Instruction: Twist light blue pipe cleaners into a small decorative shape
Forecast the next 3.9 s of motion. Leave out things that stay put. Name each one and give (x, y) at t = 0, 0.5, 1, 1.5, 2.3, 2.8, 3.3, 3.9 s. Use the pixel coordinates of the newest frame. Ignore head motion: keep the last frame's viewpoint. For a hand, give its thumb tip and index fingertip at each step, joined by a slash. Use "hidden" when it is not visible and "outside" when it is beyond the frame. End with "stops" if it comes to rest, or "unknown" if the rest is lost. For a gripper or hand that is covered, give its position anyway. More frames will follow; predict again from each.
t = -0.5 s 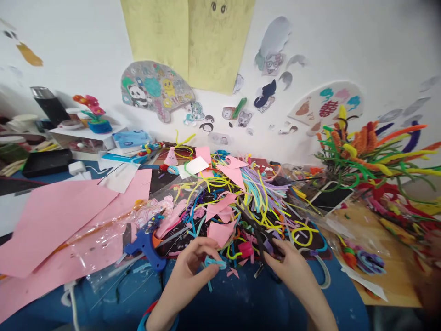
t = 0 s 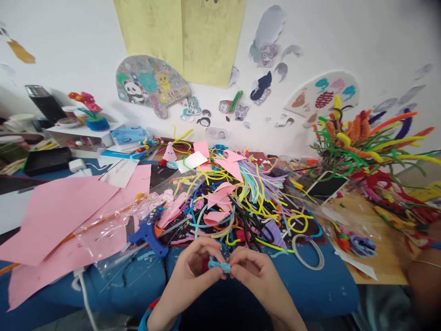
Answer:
light blue pipe cleaner shape: (219, 266) (221, 299) (217, 324) (217, 324) (214, 319) outside (212, 327) (224, 326)
left hand: (224, 269)/(221, 248) (228, 306)/(222, 283) outside/(217, 307) outside/(214, 311) (217, 322)/(214, 306) (219, 330)/(214, 311) (212, 321)/(213, 304) (192, 293)/(188, 303)
right hand: (229, 267)/(227, 271) (237, 292)/(235, 299) (230, 322)/(224, 315) (223, 326)/(221, 328) (221, 326)/(219, 327) outside outside outside

